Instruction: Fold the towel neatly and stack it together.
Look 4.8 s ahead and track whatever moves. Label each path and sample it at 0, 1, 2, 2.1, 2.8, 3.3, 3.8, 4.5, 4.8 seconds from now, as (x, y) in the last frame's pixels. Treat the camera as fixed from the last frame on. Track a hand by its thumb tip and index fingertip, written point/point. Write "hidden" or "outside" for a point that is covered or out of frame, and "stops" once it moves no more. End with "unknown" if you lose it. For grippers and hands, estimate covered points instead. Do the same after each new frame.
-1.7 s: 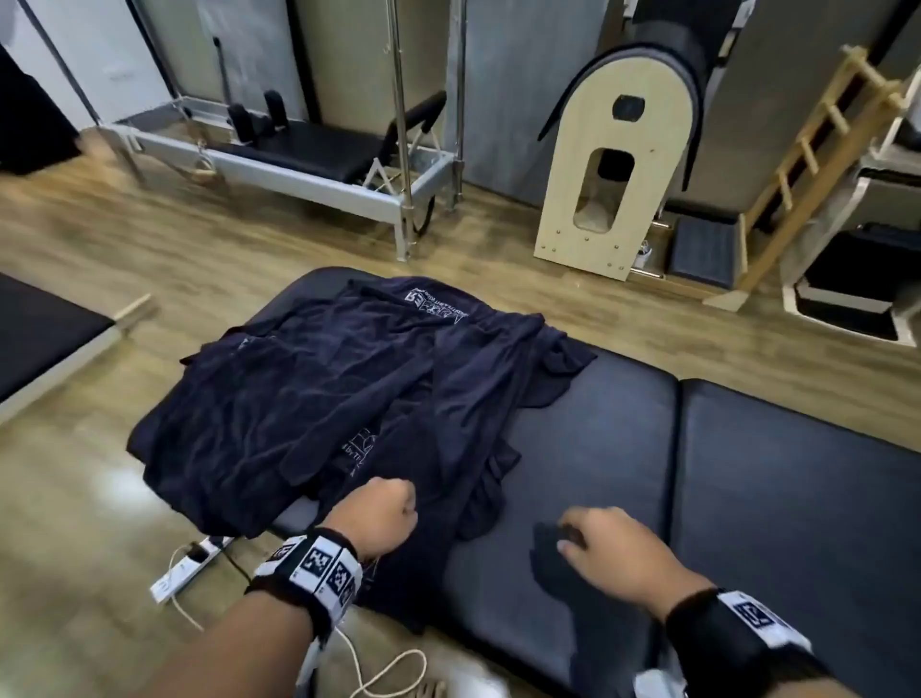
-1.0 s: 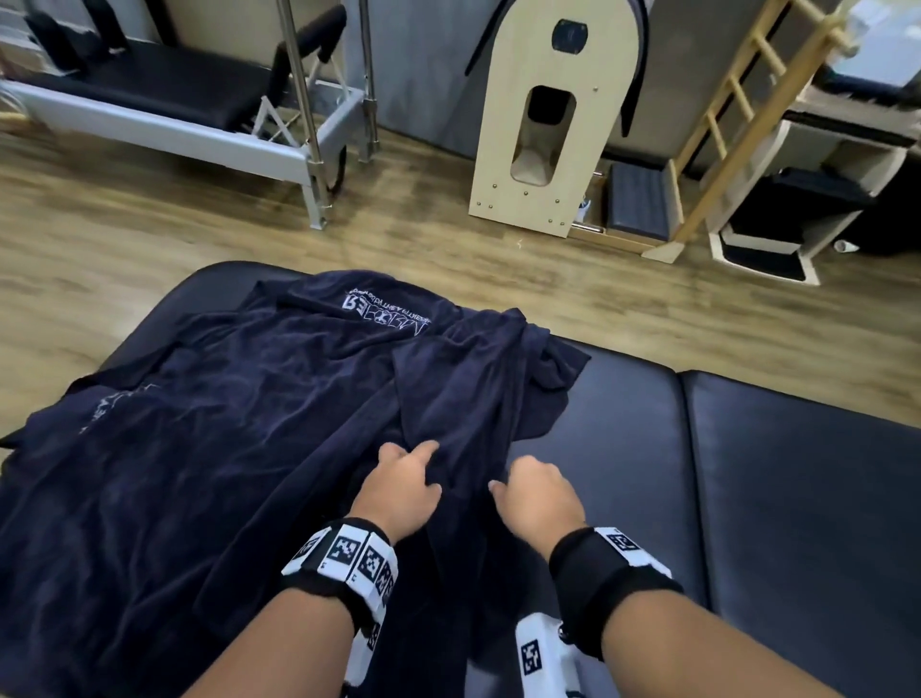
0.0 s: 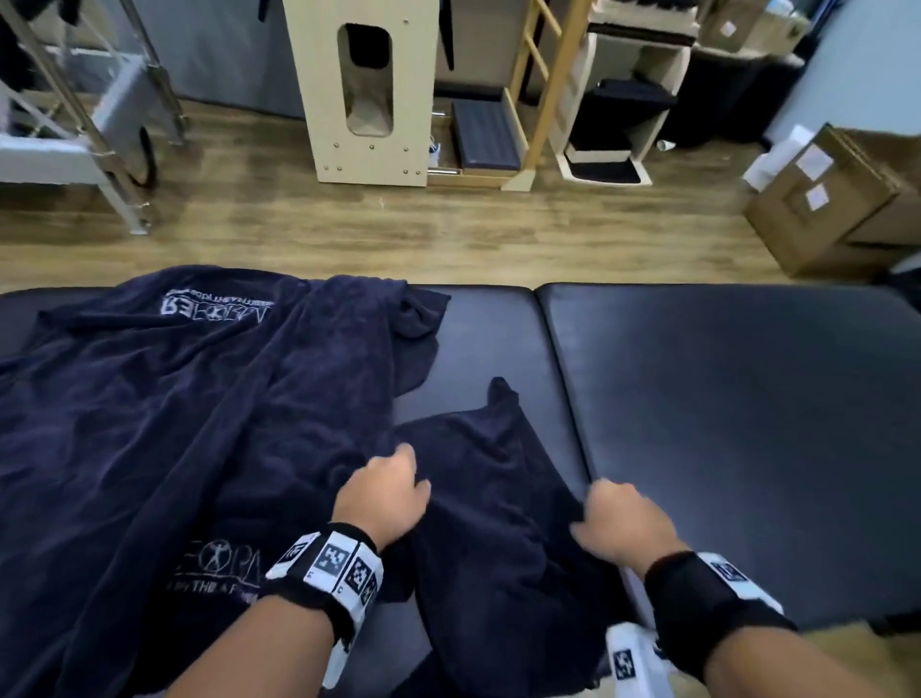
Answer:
dark navy towel with logo: (497, 547) (554, 506) (649, 448) (644, 430) outside (800, 373) (844, 543) (763, 475) (704, 432)
left hand: (429, 480)/(411, 473) (488, 388)/(478, 382) (533, 326)/(535, 334) (525, 319)/(524, 326) outside (637, 401)/(625, 400) (718, 622)/(734, 638) (638, 369)/(644, 379) (598, 334)/(602, 341)
right hand: (581, 528)/(593, 520) (664, 442)/(652, 438) (762, 379)/(754, 369) (750, 366)/(749, 353) outside (895, 444)/outside outside (856, 394)/(855, 407) (771, 369)/(771, 376)

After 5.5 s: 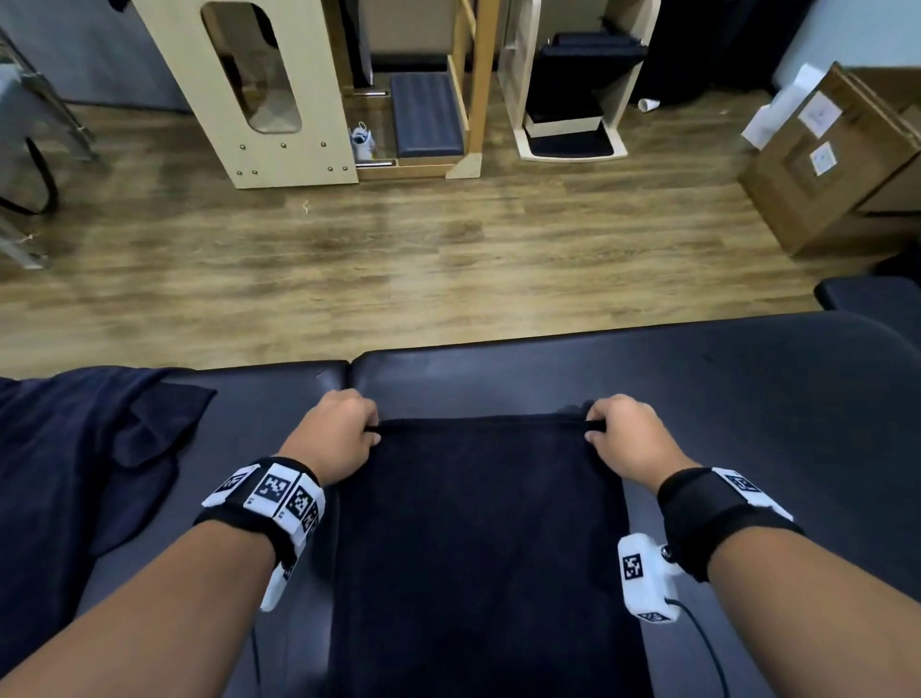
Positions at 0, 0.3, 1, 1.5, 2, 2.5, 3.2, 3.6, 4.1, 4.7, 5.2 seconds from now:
dark navy towel with logo: (484, 554) (485, 556) (464, 366) (464, 407) (471, 628) (474, 565) (448, 571) (491, 588) (521, 617) (525, 577) (516, 527)
left hand: (372, 436)/(368, 436) (374, 438)/(373, 434) (292, 238)/(284, 234) (287, 558)/(287, 558) outside (311, 569)/(313, 576) (315, 559)/(327, 563) outside outside outside (460, 493)/(457, 449)
right hand: (596, 435)/(593, 437) (606, 440)/(591, 435) (747, 267)/(726, 262) (692, 558)/(660, 559) outside (643, 556)/(626, 543) (534, 686)/(542, 618) (610, 624)/(591, 588) outside outside (594, 504)/(600, 472)

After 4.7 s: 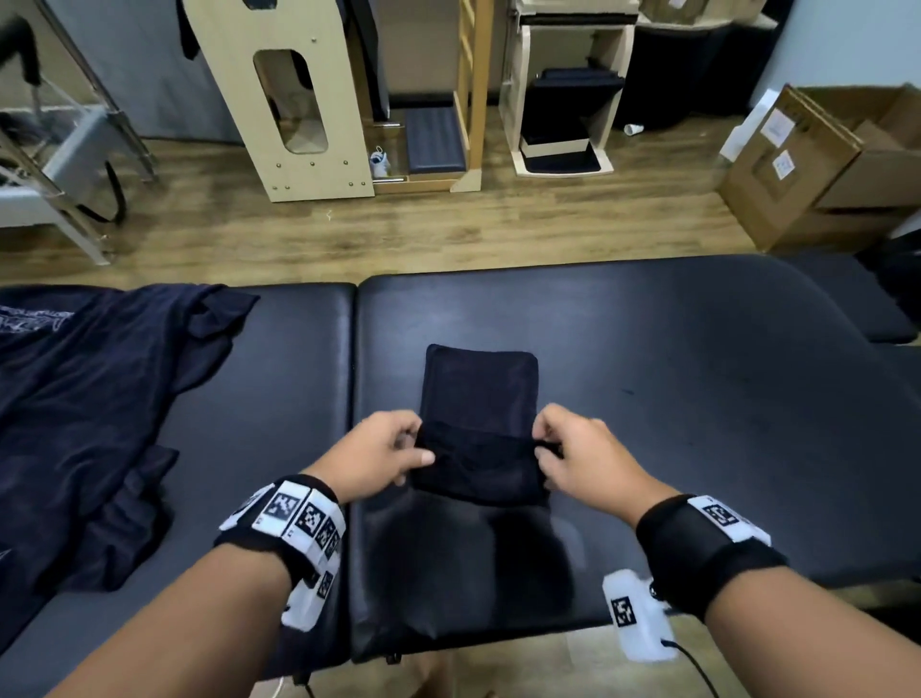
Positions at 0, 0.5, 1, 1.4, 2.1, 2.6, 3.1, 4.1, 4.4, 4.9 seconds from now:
dark navy towel with logo: (481, 425) (478, 398) (475, 400) (491, 386) (589, 302) stops
dark navy towel with logo: hidden hidden hidden hidden hidden hidden (31, 458) outside outside outside
left hand: (426, 457)/(418, 453) (430, 350)/(429, 324) (432, 393)/(436, 343) (469, 420)/(454, 359) (571, 325)/(557, 290) (515, 331)/(509, 328) (234, 453)/(235, 452) (9, 474)/outside (28, 519)/(18, 522) (30, 439)/(35, 438)
right hand: (544, 454)/(544, 445) (525, 356)/(532, 338) (511, 391)/(520, 376) (499, 419)/(514, 367) (603, 325)/(619, 285) (571, 326)/(575, 312) (373, 404)/(372, 379) (34, 490)/(26, 466) (43, 424)/(50, 428) (70, 438)/(64, 415)

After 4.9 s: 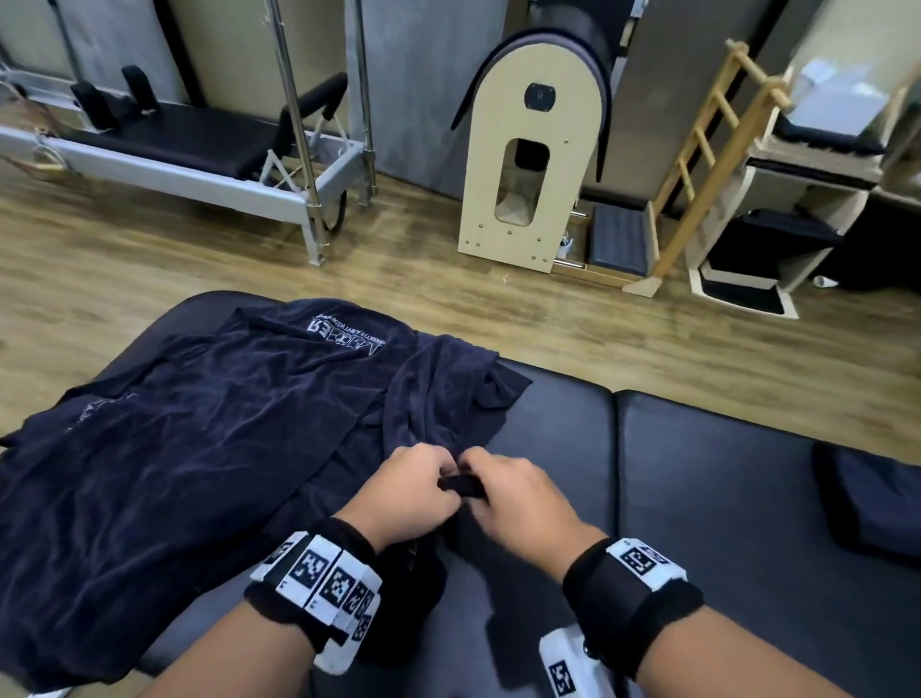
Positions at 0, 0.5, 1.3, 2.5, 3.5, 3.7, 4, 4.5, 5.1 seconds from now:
dark navy towel with logo: (429, 461) (484, 458) (557, 470) (748, 523) (869, 273) (870, 447) (849, 635) outside (766, 594)
left hand: (447, 493)/(453, 495) (490, 463)/(505, 446) (558, 455)/(541, 455) (639, 469)/(651, 482) (661, 196)/(672, 195) (632, 406)/(644, 410) (636, 642)/(630, 650) outside (656, 450)/(657, 464)
right hand: (468, 501)/(463, 475) (507, 489)/(499, 436) (576, 467)/(587, 458) (916, 589)/(906, 593) outside outside outside outside (916, 565)/(911, 569)

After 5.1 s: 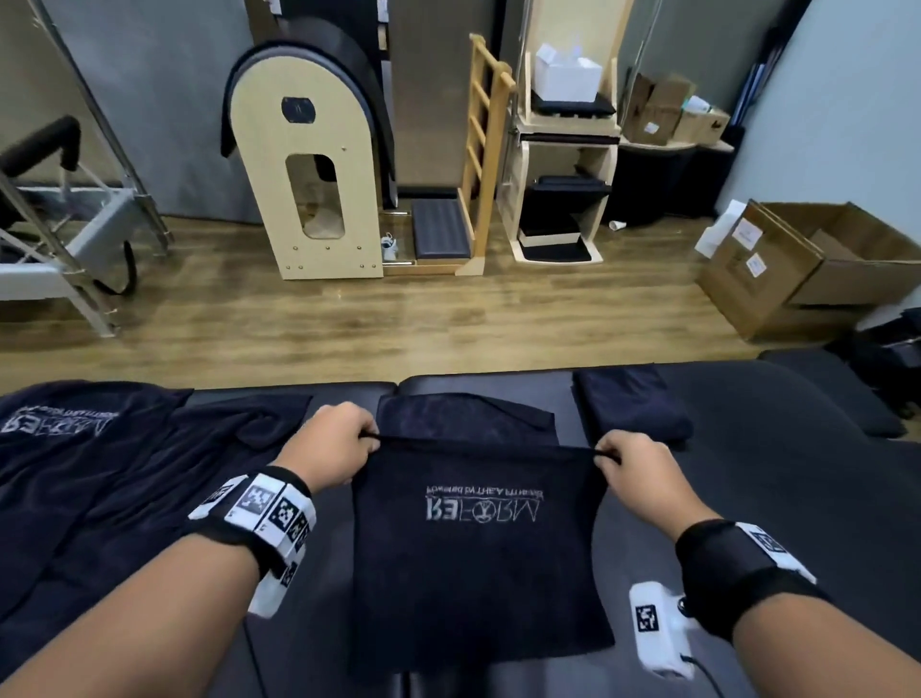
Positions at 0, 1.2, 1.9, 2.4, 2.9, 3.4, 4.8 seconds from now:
dark navy towel with logo: (478, 540) (467, 476) (459, 442) (439, 332) (424, 572) (421, 652) (421, 616)
left hand: (371, 440)/(371, 454) (400, 391)/(400, 390) (393, 361)/(383, 361) (309, 297)/(324, 278) (306, 697)/(316, 677) outside (329, 673)/(330, 655)
right hand: (598, 459)/(595, 464) (540, 403)/(538, 400) (555, 398)/(559, 391) (579, 303)/(577, 280) (572, 654)/(560, 649) (582, 660)/(576, 654) (504, 545)/(496, 518)

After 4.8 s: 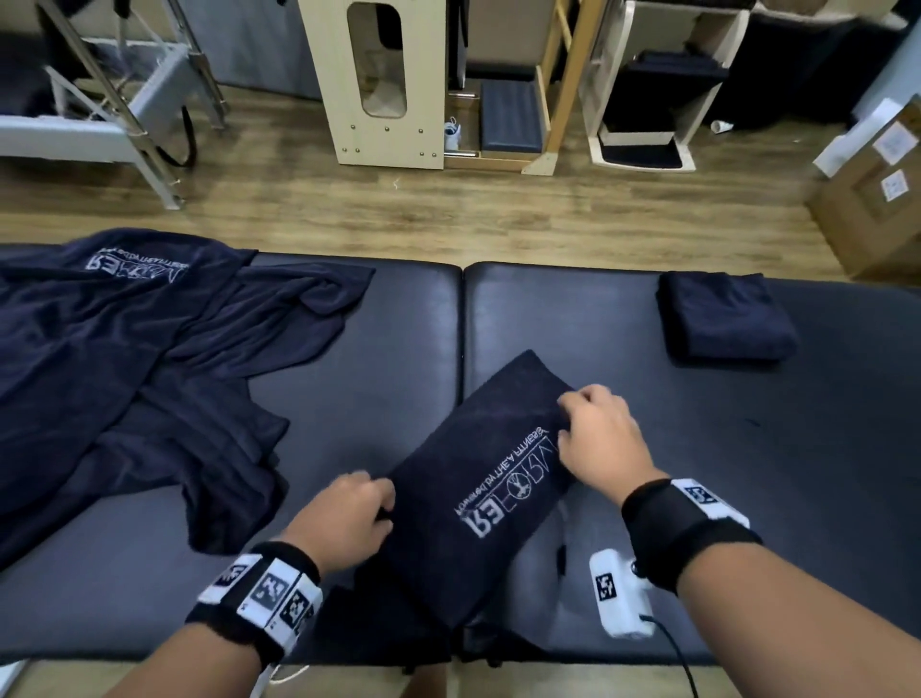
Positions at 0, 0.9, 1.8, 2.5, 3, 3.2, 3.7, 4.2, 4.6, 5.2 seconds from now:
dark navy towel with logo: (478, 486) (530, 519) (532, 430) (531, 429) (554, 423) (628, 401) (768, 282) (754, 295) stops
left hand: (389, 520)/(389, 505) (438, 662)/(445, 640) (511, 409)/(484, 353) (511, 451)/(497, 368) (527, 426)/(526, 382) (595, 404)/(593, 357) (726, 291)/(724, 248) (750, 328)/(725, 268) (697, 350)/(673, 329) (491, 452)/(471, 453)
right hand: (570, 435)/(562, 409) (588, 673)/(580, 651) (572, 402)/(598, 380) (551, 461)/(572, 410) (600, 449)/(591, 397) (675, 424)/(662, 378) (821, 299)/(804, 260) (768, 330)/(771, 286) (771, 320)/(768, 288) (587, 444)/(563, 421)

